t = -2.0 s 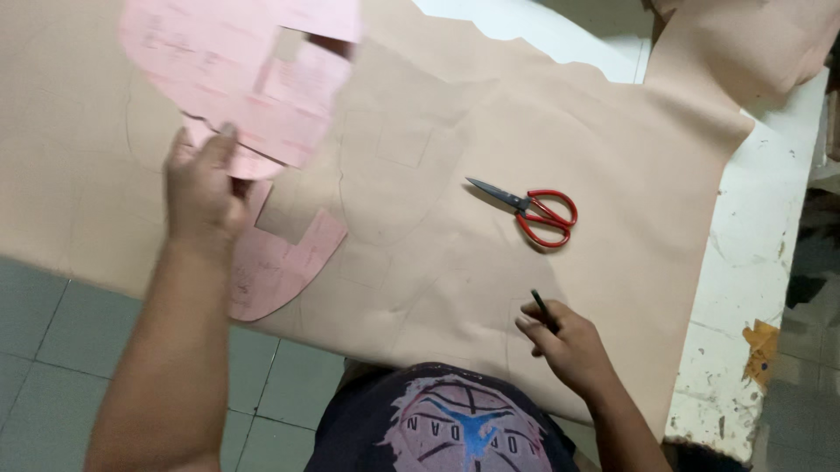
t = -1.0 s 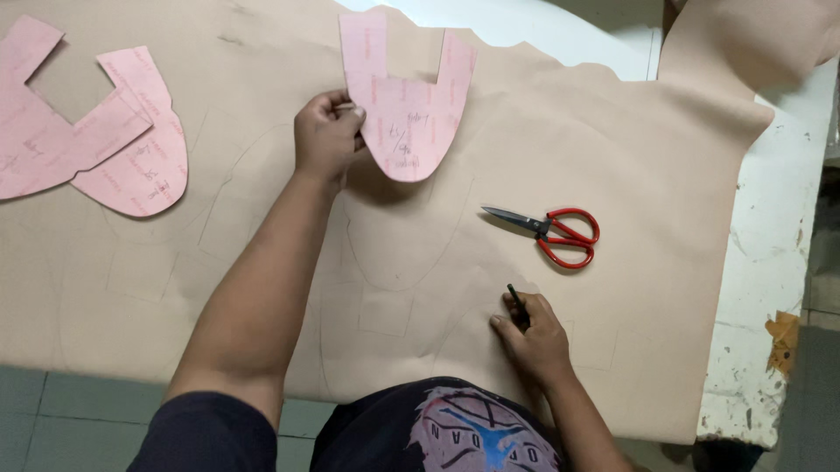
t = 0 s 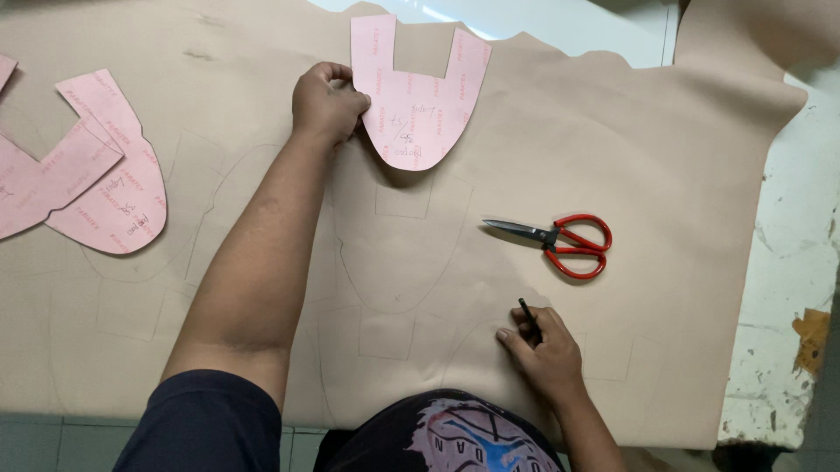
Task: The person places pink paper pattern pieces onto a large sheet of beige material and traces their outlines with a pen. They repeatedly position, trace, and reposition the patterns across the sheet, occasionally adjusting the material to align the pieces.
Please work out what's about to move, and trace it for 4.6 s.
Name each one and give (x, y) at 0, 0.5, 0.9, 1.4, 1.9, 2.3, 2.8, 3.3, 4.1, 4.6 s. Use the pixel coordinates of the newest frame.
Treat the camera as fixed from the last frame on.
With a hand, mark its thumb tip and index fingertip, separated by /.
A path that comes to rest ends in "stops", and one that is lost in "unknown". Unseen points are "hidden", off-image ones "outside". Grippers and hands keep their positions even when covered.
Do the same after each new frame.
dark green pen: (530, 319) (530, 320) (521, 312) (505, 105) (488, 33) (492, 30) (503, 25) (493, 49) (494, 56) (500, 50)
left hand: (363, 99)/(352, 75) (368, 98)/(348, 71) (383, 60)/(378, 38) (343, 112)/(337, 63) (361, 116)/(343, 64) (369, 128)/(344, 59) (363, 124)/(351, 74) (366, 124)/(348, 66) (361, 114)/(349, 59) (367, 117)/(350, 61)
right hand: (501, 333)/(515, 318) (502, 334)/(517, 318) (500, 329)/(512, 314) (493, 120)/(494, 117) (459, 61)/(484, 34) (465, 53)/(484, 38) (472, 50)/(486, 43) (469, 84)/(492, 42) (468, 100)/(490, 39) (469, 90)/(496, 45)

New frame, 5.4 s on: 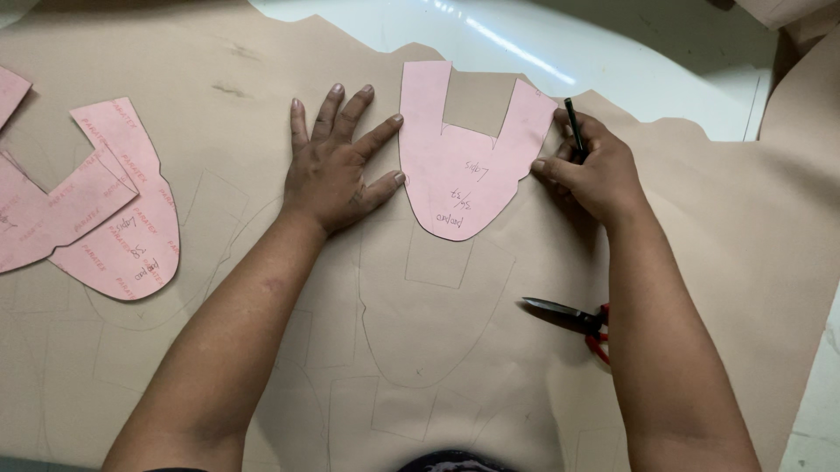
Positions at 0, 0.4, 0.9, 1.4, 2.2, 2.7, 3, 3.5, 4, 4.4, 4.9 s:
right hand: (535, 167)/(563, 119) (530, 166)/(569, 105) (529, 159)/(568, 107) (533, 157)/(563, 107) (535, 156)/(564, 107) (536, 155)/(563, 107) (539, 152)/(565, 106) (541, 149)/(563, 108) stops

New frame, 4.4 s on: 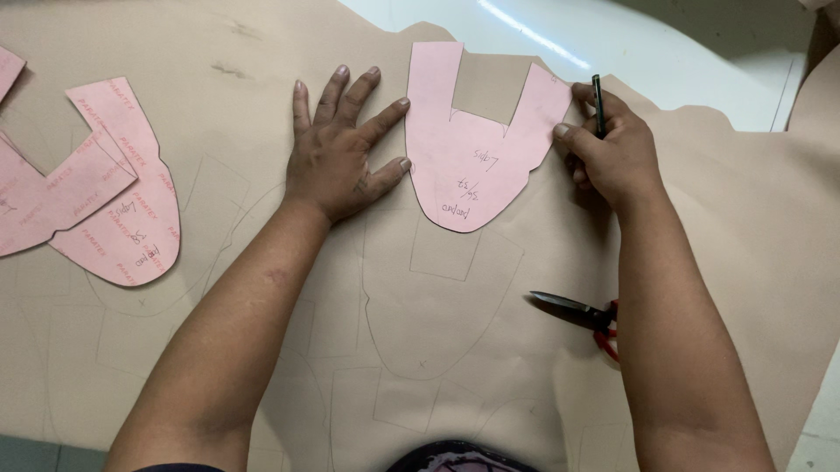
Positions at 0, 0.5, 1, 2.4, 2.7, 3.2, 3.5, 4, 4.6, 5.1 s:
dark green pen: (598, 106) (599, 106) (597, 109) (597, 105) (589, 105) (588, 108) (590, 108) (585, 111) stops
right hand: (560, 134)/(580, 95) (559, 134)/(579, 95) (555, 147)/(581, 94) (561, 127)/(585, 90) (555, 128)/(576, 90) (546, 143)/(575, 91) (547, 145)/(576, 94) (535, 159)/(574, 94) (534, 157)/(581, 86) (534, 152)/(581, 85)

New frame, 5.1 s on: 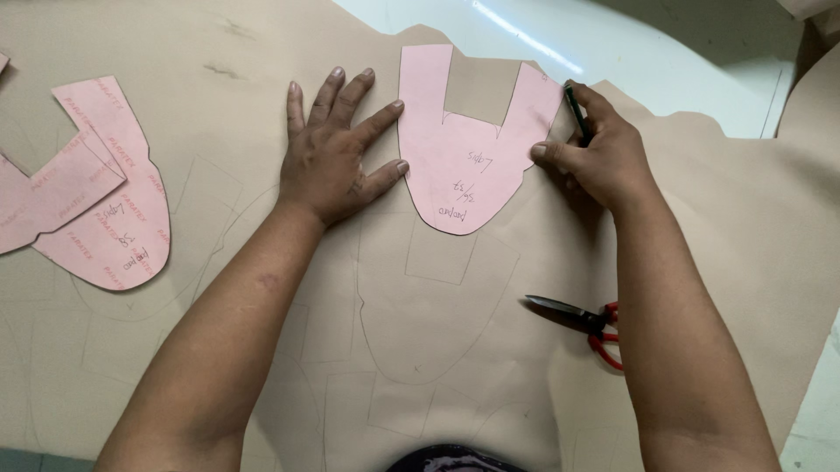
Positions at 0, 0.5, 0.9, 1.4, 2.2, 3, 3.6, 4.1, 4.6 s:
pink U-shaped paper pattern: (466, 151) (466, 152) (465, 167) (460, 207) (292, 320) (372, 248) (428, 167) (417, 158) (415, 148)
red-handled scissors: (591, 321) (591, 321) (591, 321) (591, 321) (591, 321) (656, 399) (655, 397) stops
dark green pen: (576, 114) (570, 114) (580, 101) (601, 200) (534, 396) hidden hidden hidden (581, 350)
left hand: (407, 166)/(399, 109) (404, 169)/(397, 112) (403, 174)/(398, 113) (385, 174)/(383, 123) (270, 427)/(275, 412) (297, 313)/(302, 285) (337, 183)/(329, 175) (325, 173)/(320, 166) (324, 171)/(318, 162)
right hand: (531, 156)/(577, 90) (535, 151)/(566, 90) (522, 159)/(568, 130) (556, 219)/(568, 220) (508, 409)/(528, 376) (630, 434)/(683, 434) (632, 425)/(685, 430) (630, 422)/(681, 427) (571, 350)/(577, 337)

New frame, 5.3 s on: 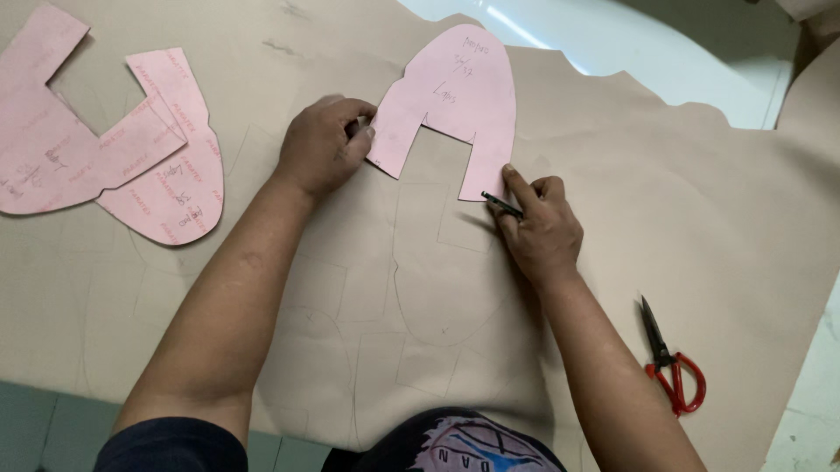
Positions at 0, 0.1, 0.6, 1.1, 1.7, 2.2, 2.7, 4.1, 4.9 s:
dark green pen: (503, 206) (504, 202) (503, 200) (502, 198) (501, 197) (500, 196) (498, 196) (505, 162) (511, 158)
left hand: (366, 134)/(371, 119) (355, 132)/(361, 109) (356, 159)/(362, 130) (353, 157)/(363, 130) (352, 157)/(360, 130) (339, 143)/(361, 124) (349, 151)/(361, 126) stops
right hand: (493, 208)/(509, 172) (491, 205)/(511, 168) (489, 204)/(508, 165) (489, 203)/(508, 163) (488, 203)/(505, 160) (486, 201)/(504, 159) (484, 201)/(504, 160) (493, 173)/(506, 131) (500, 169)/(506, 132)

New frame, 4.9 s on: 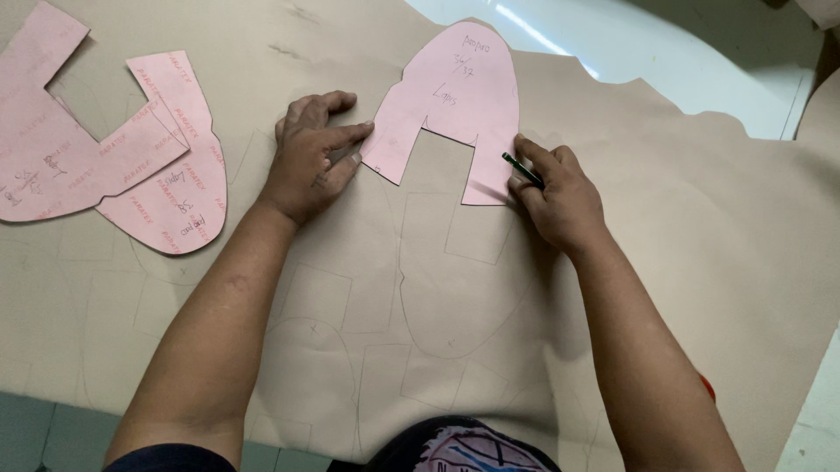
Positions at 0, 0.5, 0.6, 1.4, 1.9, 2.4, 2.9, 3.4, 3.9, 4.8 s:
pink U-shaped paper pattern: (455, 106) (456, 110) (456, 111) (470, 132) (496, 189) outside outside (814, 466) (779, 435) (815, 397)
red-handled scissors: (703, 383) (703, 383) (703, 383) (633, 415) (482, 436) stops
dark green pen: (524, 170) (540, 180) (588, 225) (581, 372) (577, 462) outside outside outside outside outside
left hand: (357, 158)/(373, 129) (356, 154)/(370, 135) (352, 155)/(368, 135) (417, 186)/(373, 141) (449, 235)/(444, 224) outside outside/(562, 447) (541, 471)/(541, 438) (528, 448)/(526, 415) (544, 454)/(538, 419)
right hand: (512, 181)/(519, 143) (525, 199)/(541, 162) (567, 231)/(581, 210) (612, 428)/(645, 415) (558, 458)/(561, 444) outside outside outside outside/(819, 471) outside

